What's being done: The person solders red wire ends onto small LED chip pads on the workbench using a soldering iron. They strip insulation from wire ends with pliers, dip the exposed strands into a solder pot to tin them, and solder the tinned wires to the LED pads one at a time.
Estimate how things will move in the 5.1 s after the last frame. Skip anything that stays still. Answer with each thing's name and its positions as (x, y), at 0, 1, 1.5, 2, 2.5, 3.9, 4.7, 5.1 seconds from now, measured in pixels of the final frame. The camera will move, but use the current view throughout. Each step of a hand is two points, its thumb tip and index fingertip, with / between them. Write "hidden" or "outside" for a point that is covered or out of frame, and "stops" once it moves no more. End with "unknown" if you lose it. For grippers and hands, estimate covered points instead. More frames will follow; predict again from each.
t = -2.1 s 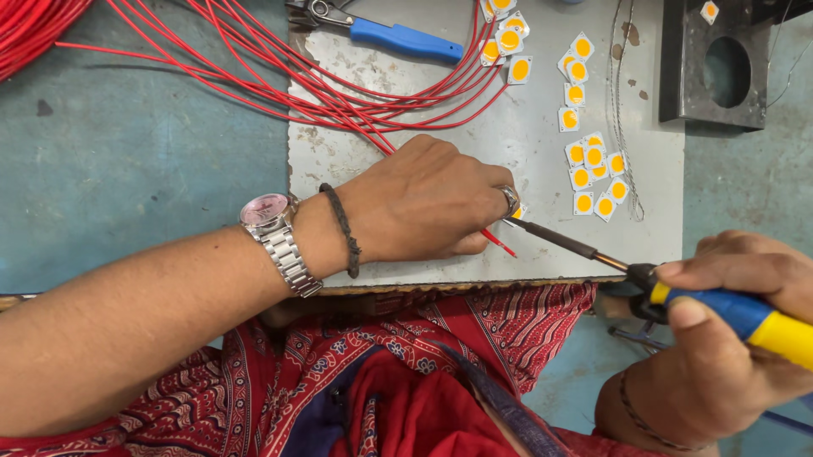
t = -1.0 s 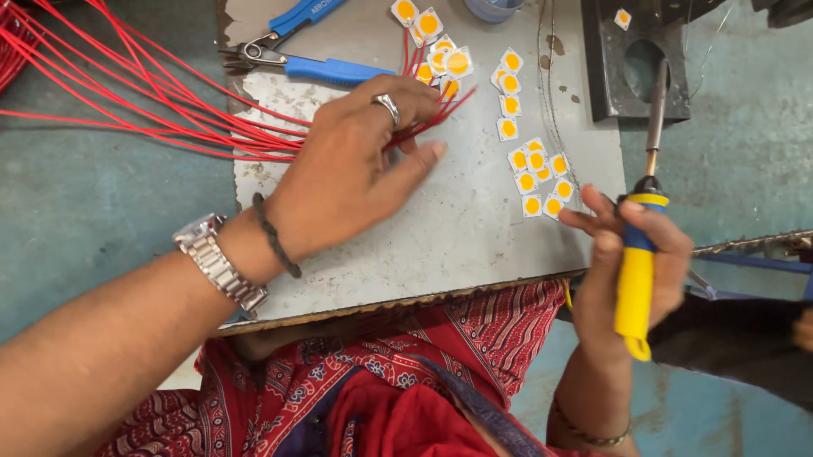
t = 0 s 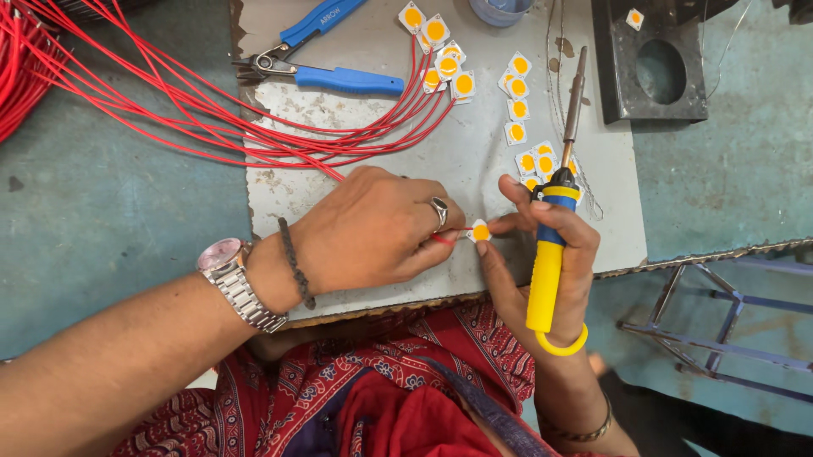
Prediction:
yellow and blue soldering iron: (559, 201) (704, 272) (629, 272) (605, 280) (588, 291) (592, 287) (595, 285) (668, 213)
loose bunch of red wires with LED chips: (273, 142) (290, 141) (294, 143) (298, 144) (297, 143) (291, 142) stops
white and yellow LED chip: (480, 232) (472, 227) (475, 226) (477, 225) (476, 225) (474, 223) (473, 221) (473, 203)
left hand: (448, 247)/(450, 230) (438, 256)/(456, 219) (438, 249)/(452, 221) (437, 251)/(450, 226) (437, 254)/(442, 232) (436, 257)/(440, 230) (435, 254)/(444, 226) (444, 217)/(440, 199)
right hand: (481, 242)/(537, 213) (734, 300)/(726, 263) (659, 274)/(663, 268) (625, 274)/(625, 266) (596, 284)/(610, 276) (596, 277)/(608, 269) (601, 274)/(614, 266) (665, 244)/(674, 219)

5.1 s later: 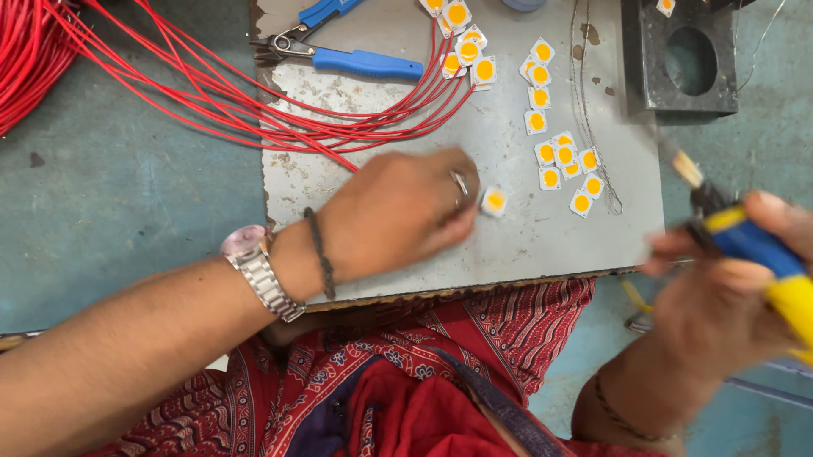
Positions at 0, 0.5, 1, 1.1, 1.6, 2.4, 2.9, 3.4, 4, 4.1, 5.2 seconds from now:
yellow and blue soldering iron: (727, 223) (610, 180) (578, 174) (577, 175) (567, 187) (723, 290) (644, 292) (629, 292) (660, 288) (642, 286) (632, 274)
loose bunch of red wires with LED chips: (299, 128) (283, 119) (294, 117) (293, 119) (292, 120) (296, 126) (295, 128) (299, 129) stops
white and yellow LED chip: (494, 202) (476, 59) stops
white and yellow LED chip: (550, 178) (550, 178) (496, 207) (494, 208) (489, 215) (486, 219) stops
left hand: (465, 219)/(461, 199) (466, 144)/(475, 126) (461, 218)/(459, 208) (463, 230)/(459, 218) (460, 237)/(456, 221) (450, 234)/(460, 216) (449, 235)/(457, 219) (448, 236)/(452, 222) (448, 236)/(455, 222) (449, 236)/(456, 223) (449, 236)/(447, 223)
right hand: (724, 259)/(732, 230) (536, 218)/(586, 197) (505, 217)/(557, 190) (506, 216)/(557, 191) (490, 228)/(547, 200) (755, 315)/(736, 275) (672, 300)/(674, 285) (646, 300)/(648, 274) (678, 292)/(679, 272) (668, 292)/(669, 271) (652, 291)/(653, 262)

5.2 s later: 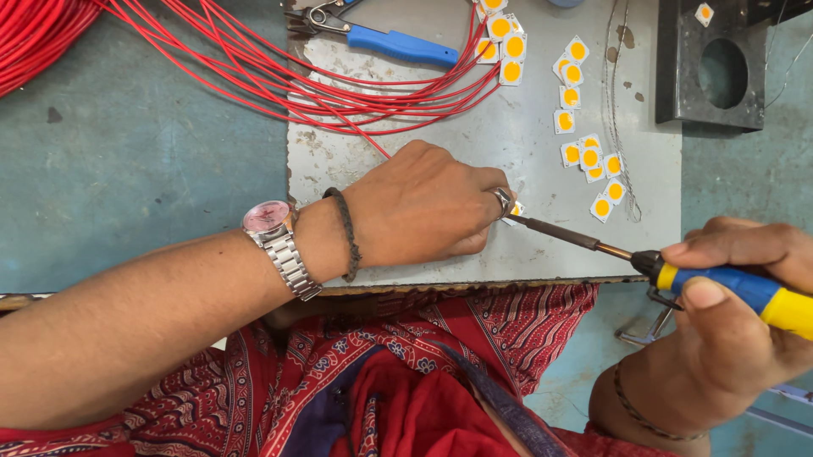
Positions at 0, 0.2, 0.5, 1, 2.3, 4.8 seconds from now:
yellow and blue soldering iron: (669, 275) (663, 271) (660, 260) (678, 262) (648, 241) hidden
loose bunch of red wires with LED chips: (330, 103) (332, 103) (331, 105) (328, 107) (263, 121) hidden
white and yellow LED chip: (498, 27) (498, 27) (498, 27) (498, 27) (458, 76) hidden
white and yellow LED chip: (513, 47) (513, 47) (513, 47) (513, 47) (474, 93) hidden
white and yellow LED chip: (513, 211) (514, 212) (513, 212) (514, 212) (461, 116) hidden
left hand: (476, 224)/(474, 211) (474, 225)/(474, 211) (473, 225)/(475, 211) (474, 223)/(470, 211) (404, 169)/(381, 130) (69, 102)/(10, 40)
right hand: (692, 294)/(693, 264) (688, 288)/(687, 255) (691, 278)/(687, 254) (711, 273)/(708, 262) (639, 271)/(664, 240) unknown

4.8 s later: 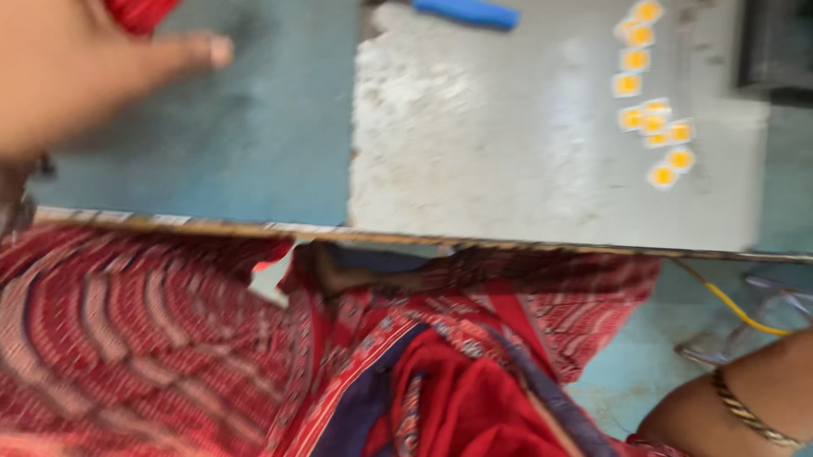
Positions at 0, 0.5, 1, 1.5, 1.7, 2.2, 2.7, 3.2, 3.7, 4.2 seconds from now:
large banded bundle of red wires: (140, 13) (203, 154) (224, 191) (198, 178) (209, 178) (222, 157) (219, 150) (208, 134) (68, 38) outside
small bunch of red wires: hidden hidden hidden hidden hidden (428, 82) (405, 91) (432, 108) (601, 145) (651, 408)
left hand: (200, 52)/outside (345, 141)/(330, 125) (391, 141)/(383, 147) (386, 107)/(388, 113) (392, 111)/(396, 107) (384, 105)/(376, 65) (368, 107)/(358, 75) (329, 144)/(304, 98) (209, 54)/(165, 7) outside/(499, 303)

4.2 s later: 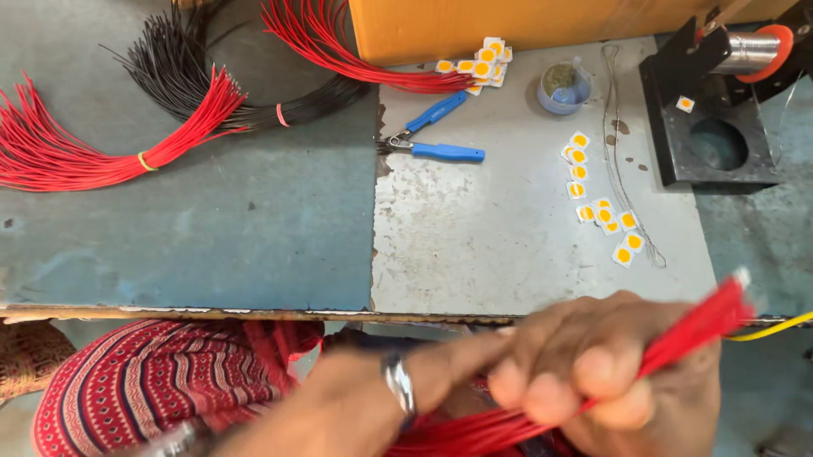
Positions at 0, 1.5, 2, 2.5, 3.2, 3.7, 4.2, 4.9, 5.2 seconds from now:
small bunch of red wires: (572, 396) (581, 337) (565, 326) (555, 320) (556, 318) (552, 325) (515, 308) (518, 304) (487, 299)
left hand: (466, 447)/(483, 341) (580, 359)/(589, 372) (557, 342)/(580, 351) (551, 337)/(569, 337) (551, 336)/(570, 344) (554, 338)/(557, 359) (514, 319)/(532, 325) (517, 317)/(534, 323) (487, 314)/(506, 323)
right hand: (633, 404)/(612, 379) (589, 332)/(589, 298) (573, 325)/(584, 275) (568, 322)/(584, 277) (567, 323)/(570, 286) (563, 322)/(558, 295) (535, 310)/(550, 257) (540, 307)/(541, 274) (522, 228)/(518, 190)

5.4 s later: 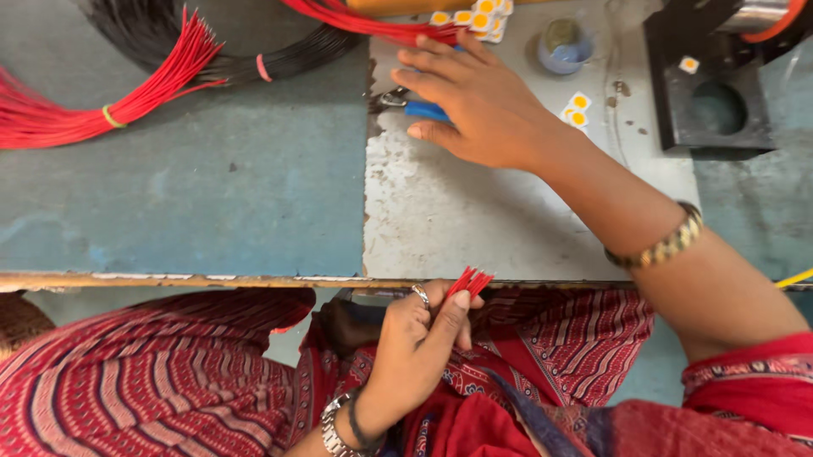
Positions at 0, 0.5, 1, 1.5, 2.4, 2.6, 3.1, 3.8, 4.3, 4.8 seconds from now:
blue-handled cutting pliers: (422, 104) (417, 145) (539, 309) (502, 306) (490, 320) (491, 317) (501, 319) (501, 322) (487, 315) (485, 317)
small bunch of red wires: (466, 286) (446, 298) (443, 293) (439, 293) (433, 298) (432, 297) (437, 301) (438, 305) (419, 303) (417, 303)
left hand: (461, 296)/(476, 308) (437, 301)/(453, 319) (445, 295)/(451, 295) (442, 294)/(452, 288) (438, 298)/(442, 285) (439, 298)/(447, 285) (443, 303)/(453, 290) (442, 308)/(450, 293) (425, 305)/(435, 288) (422, 306)/(432, 291)
right hand: (418, 135)/(403, 76) (413, 175)/(378, 144) (555, 298)/(511, 291) (506, 310)/(485, 312) (492, 322)/(468, 314) (489, 320)/(469, 314) (494, 326)/(479, 312) (494, 327)/(480, 321) (478, 322)/(463, 311) (475, 323)/(461, 313)

